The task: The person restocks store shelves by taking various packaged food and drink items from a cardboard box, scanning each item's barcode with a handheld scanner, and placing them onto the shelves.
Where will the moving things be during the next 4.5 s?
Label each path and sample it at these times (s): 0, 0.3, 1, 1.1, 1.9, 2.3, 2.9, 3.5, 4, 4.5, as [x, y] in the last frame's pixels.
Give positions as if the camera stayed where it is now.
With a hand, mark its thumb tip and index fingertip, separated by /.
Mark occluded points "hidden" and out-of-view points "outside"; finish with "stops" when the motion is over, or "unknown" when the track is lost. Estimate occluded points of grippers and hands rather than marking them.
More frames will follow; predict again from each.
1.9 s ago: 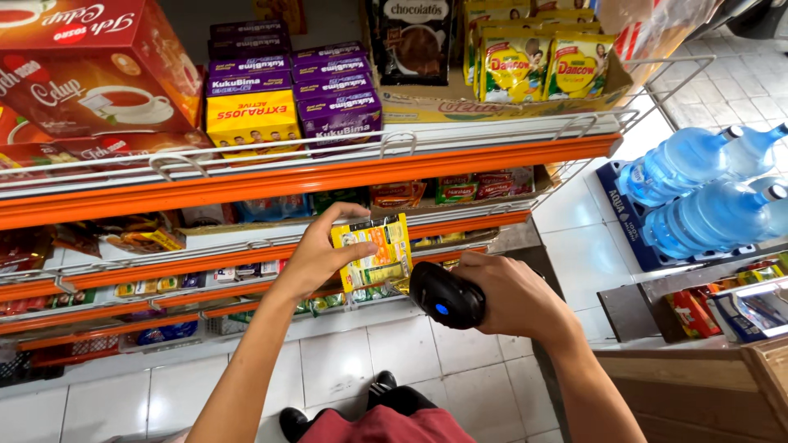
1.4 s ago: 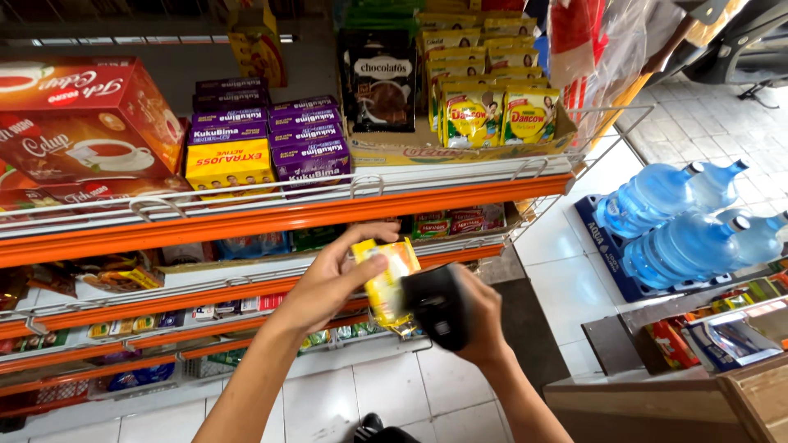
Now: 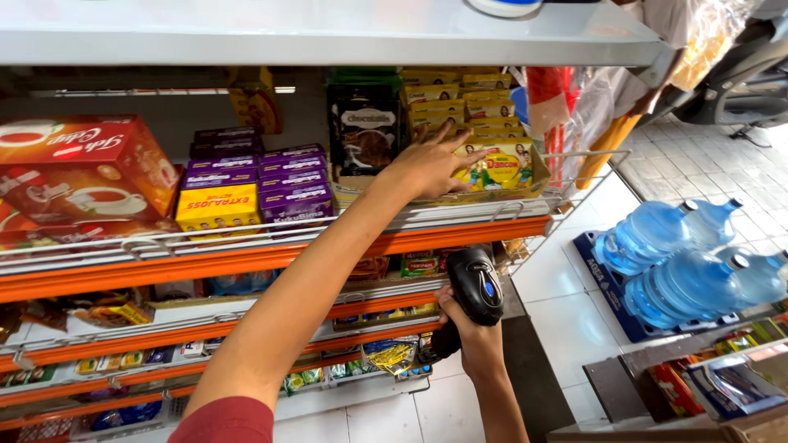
black handheld barcode scanner: [473, 289] [426, 304] outside outside outside outside outside outside outside outside
left hand: [470, 194]/[492, 151] [392, 231]/[402, 210] outside outside outside outside outside outside outside outside
right hand: [442, 300]/[447, 293] [398, 322]/[399, 309] outside outside outside outside outside outside outside outside

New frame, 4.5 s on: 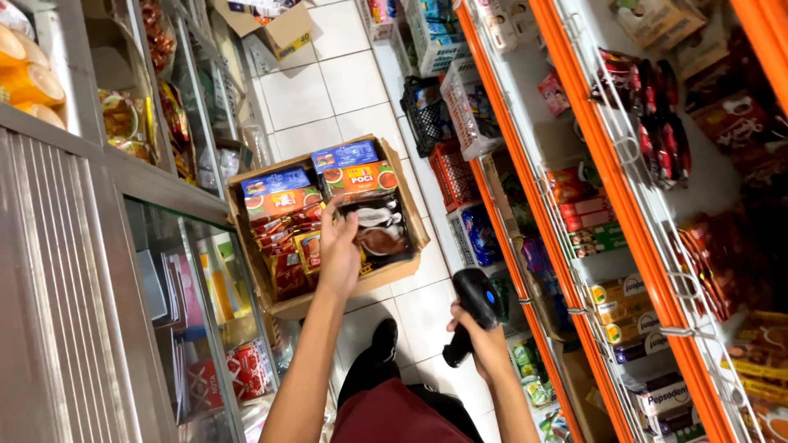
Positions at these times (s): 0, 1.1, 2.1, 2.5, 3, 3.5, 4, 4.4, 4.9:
black handheld barcode scanner: [475, 302] [617, 439] outside outside outside [511, 406] [492, 365] [479, 358] [486, 385]
black Chocolatos sachet: [376, 229] [587, 371] outside outside hidden hidden hidden hidden hidden
black Chocolatos sachet: hidden hidden hidden hidden [392, 257] [392, 257] [379, 257] [402, 292] [486, 362]
left hand: [352, 219]/[348, 206] [604, 358]/[611, 336] outside outside outside [386, 256]/[365, 241] [382, 248]/[365, 239] [384, 256]/[387, 231] [460, 286]/[504, 270]
right hand: [452, 313]/[453, 307] [586, 422]/[595, 416] outside outside outside [483, 421]/[485, 406] [465, 378]/[465, 371] [456, 376]/[458, 369] [459, 408]/[465, 401]

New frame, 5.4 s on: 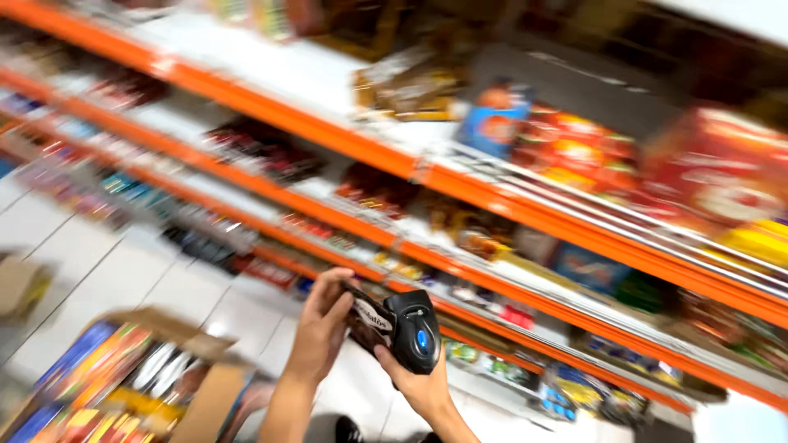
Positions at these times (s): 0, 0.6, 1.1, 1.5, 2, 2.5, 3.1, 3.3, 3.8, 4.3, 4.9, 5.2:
black handheld barcode scanner: [412, 331] outside outside outside [519, 320] [333, 380] [301, 382] [295, 385] [346, 385] [573, 370] outside outside
black Chocolatos sachet: [368, 319] outside outside outside hidden hidden hidden hidden hidden outside hidden hidden
black Chocolatos sachet: [172, 374] [172, 374] [172, 374] [172, 374] [172, 374] [172, 374] [174, 395] [192, 398] [290, 349] [537, 329] outside outside
left hand: [351, 302]/[349, 272] outside outside outside [452, 354]/[457, 348] [196, 398]/[169, 397] [175, 403]/[172, 398] [171, 394]/[170, 380] [270, 304]/[309, 288] [516, 299]/[520, 292] outside outside
right hand: [378, 353]/[388, 336] outside outside outside [507, 347]/[512, 337] [329, 407]/[337, 399] [296, 408]/[302, 403] [292, 411]/[292, 405] [339, 416]/[345, 395] [531, 369]/[539, 367] outside outside

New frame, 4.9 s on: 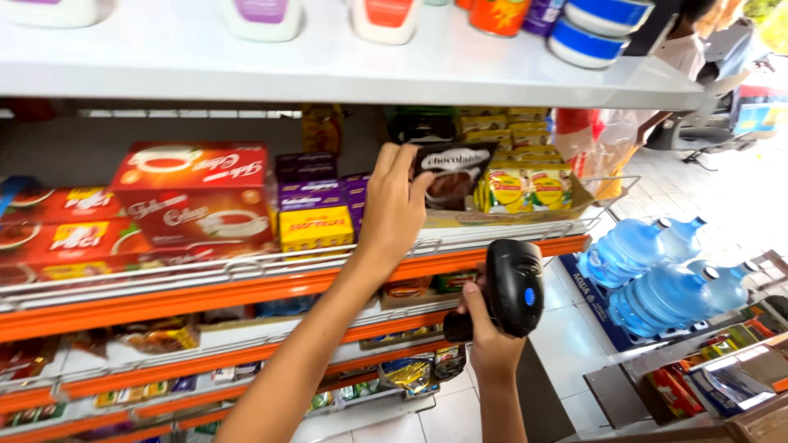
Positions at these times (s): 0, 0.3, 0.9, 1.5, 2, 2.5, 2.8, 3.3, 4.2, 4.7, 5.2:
black handheld barcode scanner: [512, 289] [500, 259] [391, 333] outside outside outside outside outside [524, 335] [507, 322] [461, 342]
black Chocolatos sachet: [452, 176] [455, 186] [448, 214] [448, 214] [448, 214] [448, 214] [448, 214] [448, 214] hidden hidden hidden
black Chocolatos sachet: outside outside outside outside outside outside outside outside [471, 179] [462, 190] [463, 194]
left hand: [428, 177]/[420, 154] [436, 184]/[433, 143] [335, 323]/[341, 305] outside outside outside outside [208, 410]/[223, 376] [467, 174]/[446, 142] [450, 212]/[453, 167] [437, 236]/[440, 207]
right hand: [469, 289]/[483, 272] [469, 270]/[476, 263] [365, 360]/[368, 341] outside outside outside outside outside [484, 336]/[496, 328] [473, 331]/[479, 325] [427, 355]/[427, 345]

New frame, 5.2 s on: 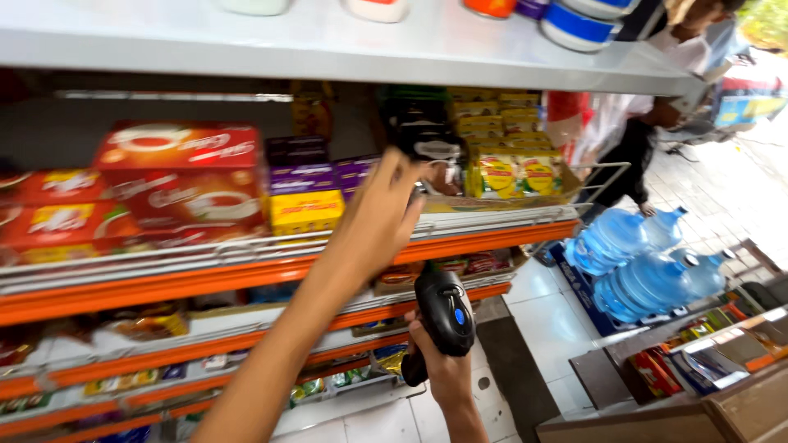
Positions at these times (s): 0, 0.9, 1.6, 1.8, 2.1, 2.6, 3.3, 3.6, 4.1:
black handheld barcode scanner: [443, 311] outside outside outside outside outside outside outside outside
left hand: [416, 209]/[418, 180] outside outside outside outside outside outside outside outside
right hand: [411, 325]/[412, 316] outside outside outside outside outside outside outside outside

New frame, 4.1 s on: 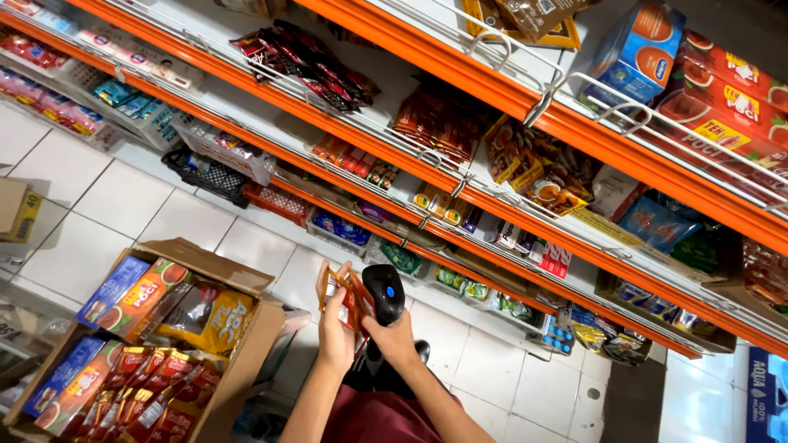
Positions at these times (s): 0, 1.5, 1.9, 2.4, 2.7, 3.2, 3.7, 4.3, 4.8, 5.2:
black handheld barcode scanner: [383, 294] [327, 299] [299, 320] [285, 329] [284, 330] [312, 295] [298, 325] [292, 332] [299, 335] [292, 357]
red and yellow Good Day sachet strip: [345, 297] [302, 329] [270, 298] [274, 286] [271, 279] [287, 300] [283, 284] [279, 282] [280, 290] [271, 287]
left hand: [341, 289]/[328, 261] [294, 340]/[298, 340] [265, 316]/[261, 302] [267, 301]/[263, 283] [266, 298]/[260, 277] [270, 296]/[276, 279] [286, 310]/[286, 288] [283, 304]/[282, 281] [276, 295]/[277, 275] [269, 289]/[273, 272]
right hand: [363, 318]/[366, 300] [311, 337]/[316, 319] [290, 341]/[293, 337] [269, 353]/[274, 354] [271, 354]/[279, 358] [294, 311]/[296, 303] [288, 343]/[294, 338] [275, 354]/[283, 359] [282, 356]/[292, 359] [278, 380]/[290, 369]

